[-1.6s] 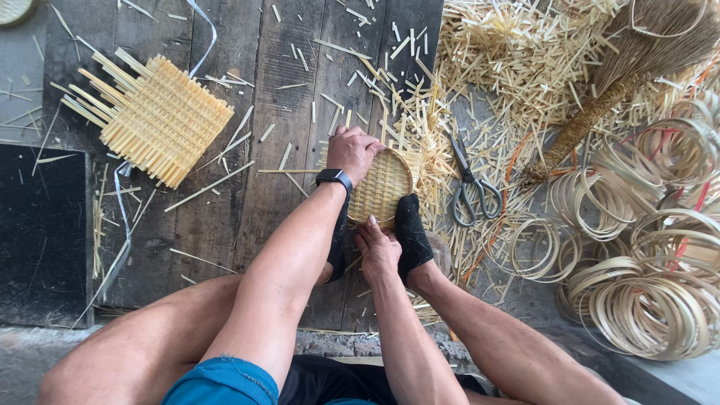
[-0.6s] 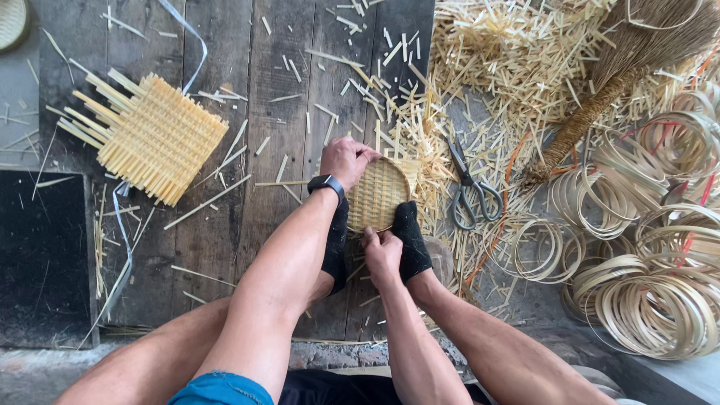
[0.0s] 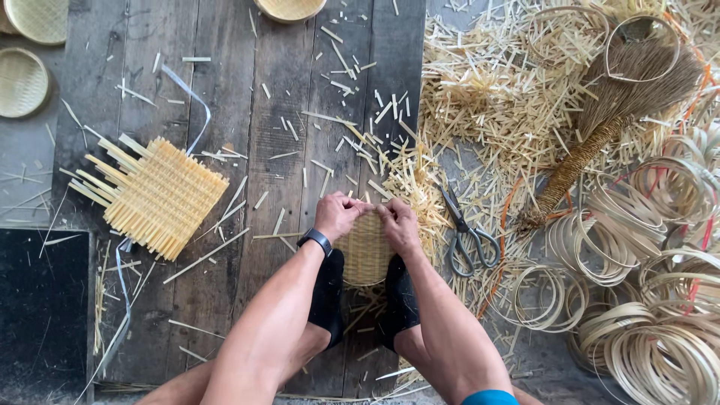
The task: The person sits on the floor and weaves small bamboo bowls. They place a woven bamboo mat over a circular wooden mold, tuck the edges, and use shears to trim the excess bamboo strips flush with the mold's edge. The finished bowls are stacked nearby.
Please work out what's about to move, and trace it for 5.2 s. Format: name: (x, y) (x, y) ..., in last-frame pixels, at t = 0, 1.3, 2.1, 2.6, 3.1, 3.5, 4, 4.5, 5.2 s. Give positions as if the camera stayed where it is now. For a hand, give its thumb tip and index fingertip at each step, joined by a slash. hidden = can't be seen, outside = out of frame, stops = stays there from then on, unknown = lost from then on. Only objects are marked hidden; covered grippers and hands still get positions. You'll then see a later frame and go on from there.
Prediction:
round woven bamboo bowl: (366, 245) (372, 242) (365, 229) (334, 247) (365, 241) (365, 242) (371, 235) (378, 230) (374, 236)
round wooden mold with block handle: hidden hidden (349, 232) (340, 262) (367, 251) (368, 250) (373, 243) (379, 237) (374, 243)
metal shears: (462, 228) (462, 228) (462, 228) (448, 235) (453, 251) (425, 251) (424, 244) (485, 256) (424, 248)
left hand: (367, 206)/(363, 204) (341, 225)/(334, 222) (352, 253)/(358, 243) (359, 295)/(348, 249) (375, 282)/(384, 235) (386, 277)/(360, 235) (382, 270)/(367, 228) (442, 239)/(434, 230) (396, 269)/(362, 222)
right hand: (380, 207)/(385, 213) (340, 288)/(346, 252) (498, 305)/(497, 298) (450, 267)/(467, 247) (438, 270)/(453, 271) (424, 268)/(442, 249) (424, 261)/(443, 243) (492, 287)/(448, 287) (430, 267)/(447, 255)

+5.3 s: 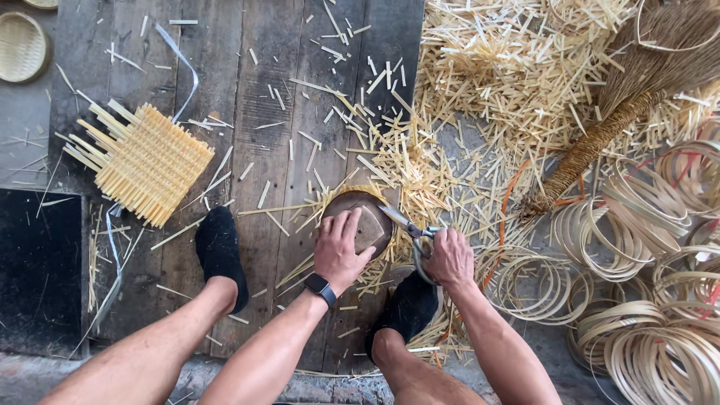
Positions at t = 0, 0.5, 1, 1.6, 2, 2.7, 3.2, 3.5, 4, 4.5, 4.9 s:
metal shears: (414, 232) (423, 229) (428, 224) (427, 224) (426, 222) (421, 221) (421, 222) (414, 220) (419, 220) (419, 221) (435, 224)
left hand: (376, 254)/(358, 207) (358, 250)/(374, 211) (372, 255)/(355, 201) (364, 259)/(371, 205) (377, 246)/(349, 197) (355, 245)/(368, 203) (365, 255)/(365, 199) (372, 246)/(352, 199) (362, 256)/(369, 205) (369, 263)/(383, 215) (360, 268)/(391, 224)
right hand: (426, 247)/(441, 242) (440, 237)/(451, 238) (443, 235)/(456, 233) (432, 238)/(453, 228) (433, 235)/(454, 228) (436, 230)/(449, 229) (439, 230)/(451, 232) (417, 237)/(442, 223) (429, 238)/(447, 225) (429, 235)/(447, 230) (440, 238)/(458, 233)

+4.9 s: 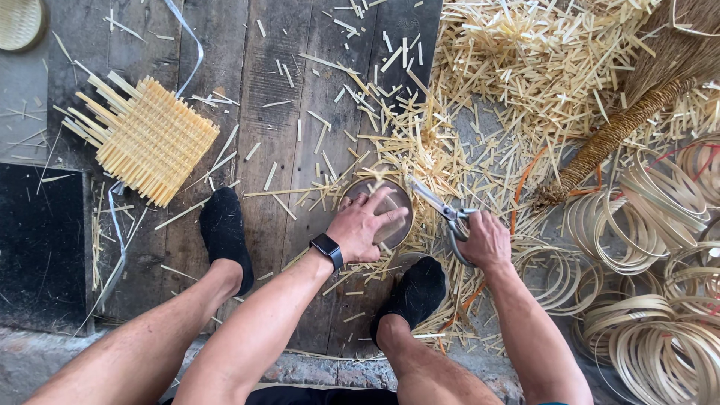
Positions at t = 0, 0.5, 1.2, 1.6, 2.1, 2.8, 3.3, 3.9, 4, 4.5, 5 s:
round woven bamboo bowl: hidden hidden (384, 219) (385, 215) (391, 208) (380, 211) (382, 200) (343, 204) (340, 156) outside outside
round wooden mold with block handle: (377, 213) (379, 214) (389, 218) (390, 215) (393, 206) (385, 211) (392, 212) (427, 232) (429, 237) (408, 237) (361, 206)
metal shears: (448, 213) (464, 198) (473, 192) stops
left hand: (371, 257)/(405, 213) (387, 231)/(385, 182) (376, 197)/(371, 186) (377, 189)/(374, 182) (364, 226)/(364, 230) (354, 224)/(343, 227) (382, 210)/(373, 194) (324, 162)/(318, 186) (304, 116)/(308, 141) (372, 197)/(372, 223) (260, 168)/(244, 150)
right hand: (453, 228)/(472, 224) (465, 222)/(486, 218) (408, 195)/(415, 197) (410, 191)/(415, 193) (427, 219)/(424, 223) (425, 214)/(433, 206) (374, 234)/(408, 206) (446, 243)/(440, 218) (449, 249)/(443, 223) (433, 248)/(421, 218) (393, 222)/(383, 227)

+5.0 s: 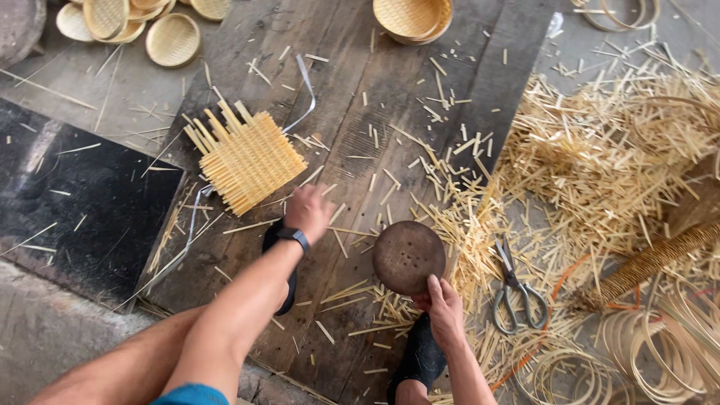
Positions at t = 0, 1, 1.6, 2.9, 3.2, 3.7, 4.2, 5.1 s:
square woven bamboo mat: (252, 161) (359, 154) (407, 257) (409, 243) (416, 241) (418, 250) stops
thin bamboo hoop: hidden hidden hidden hidden hidden (586, 385) (577, 391) (449, 383)
left hand: (333, 205)/(325, 189) (337, 203)/(340, 206) (381, 246)/(373, 234) (392, 279)/(391, 282) (394, 275)/(392, 278) (407, 318)/(406, 318) (429, 297)/(422, 306) (418, 260)/(448, 310)
right hand: (433, 280)/(422, 283) (476, 277)/(450, 269) (434, 271)/(441, 268) (433, 260)/(445, 265) (455, 263)/(459, 267) (571, 364)/(588, 369) (603, 349)/(591, 340) (415, 316)/(423, 322)

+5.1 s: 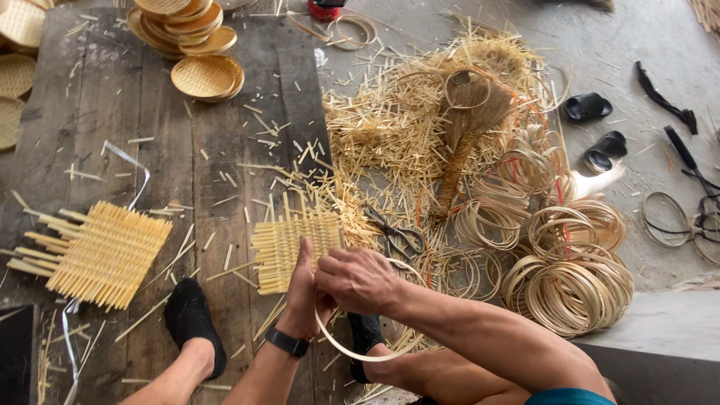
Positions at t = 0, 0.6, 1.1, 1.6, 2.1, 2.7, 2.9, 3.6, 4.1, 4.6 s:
square woven bamboo mat: (295, 250) (295, 250) (295, 250) (295, 250) (295, 250) (295, 250) (295, 250) (295, 250) (314, 232) (312, 234)
thin bamboo hoop: (370, 309) (326, 254) (328, 260) (305, 238) (306, 247) (309, 244) (311, 244) (312, 246) (319, 239) (316, 240)
left hand: (302, 241)/(344, 264) (271, 225)/(281, 241) (286, 230)/(282, 249) (269, 237)/(270, 232) (277, 253)/(273, 251) (281, 252)/(275, 250) (283, 251)/(275, 249) (285, 248)/(277, 251) (310, 210)/(305, 209) (307, 209)/(305, 210)
right hand: (322, 281)/(330, 281) (372, 212)/(359, 226) (355, 209)/(372, 230) (341, 230)/(346, 229) (337, 241)/(340, 235) (339, 236)/(344, 232) (340, 235)/(344, 232) (343, 236)/(346, 235) (322, 271)/(323, 278) (318, 272)/(315, 287)

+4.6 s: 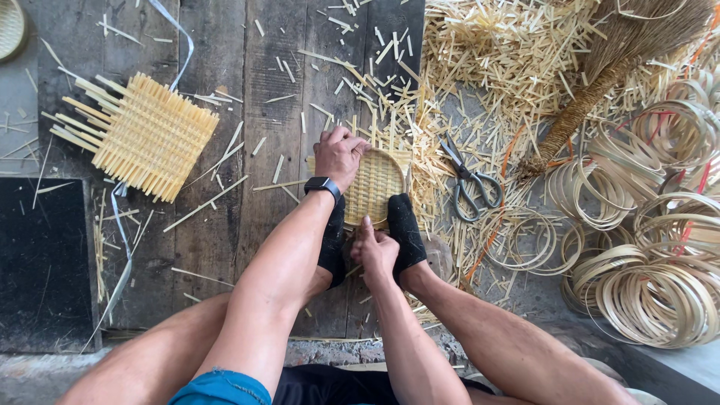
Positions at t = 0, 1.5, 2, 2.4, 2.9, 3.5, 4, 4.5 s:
round wooden mold with block handle: hidden hidden hidden hidden (357, 211) (354, 231) (373, 206) (382, 203)
metal shears: (464, 173) (464, 173) (464, 173) (464, 173) (464, 173) (464, 173) (464, 173) (451, 183)
square woven bamboo mat: (372, 188) (370, 185) (358, 201) (357, 200) (357, 211) (353, 225) (374, 199) (381, 193)
thin bamboo hoop: (372, 188) (372, 185) (357, 201) (357, 204) (356, 214) (354, 231) (374, 205) (382, 200)
left hand: (369, 146)/(366, 145) (369, 144)/(364, 143) (329, 179)/(324, 179) (325, 181)/(318, 184) (278, 182)/(294, 189) (268, 193)/(272, 193) (290, 186)/(288, 183) (401, 226)/(362, 186)
right hand: (365, 221)/(359, 235) (388, 143)/(394, 148) (336, 161)/(358, 164) (368, 177)/(389, 166) (372, 240)/(366, 232) (397, 260)/(390, 197) (359, 221)/(369, 179) (449, 204)/(472, 189)

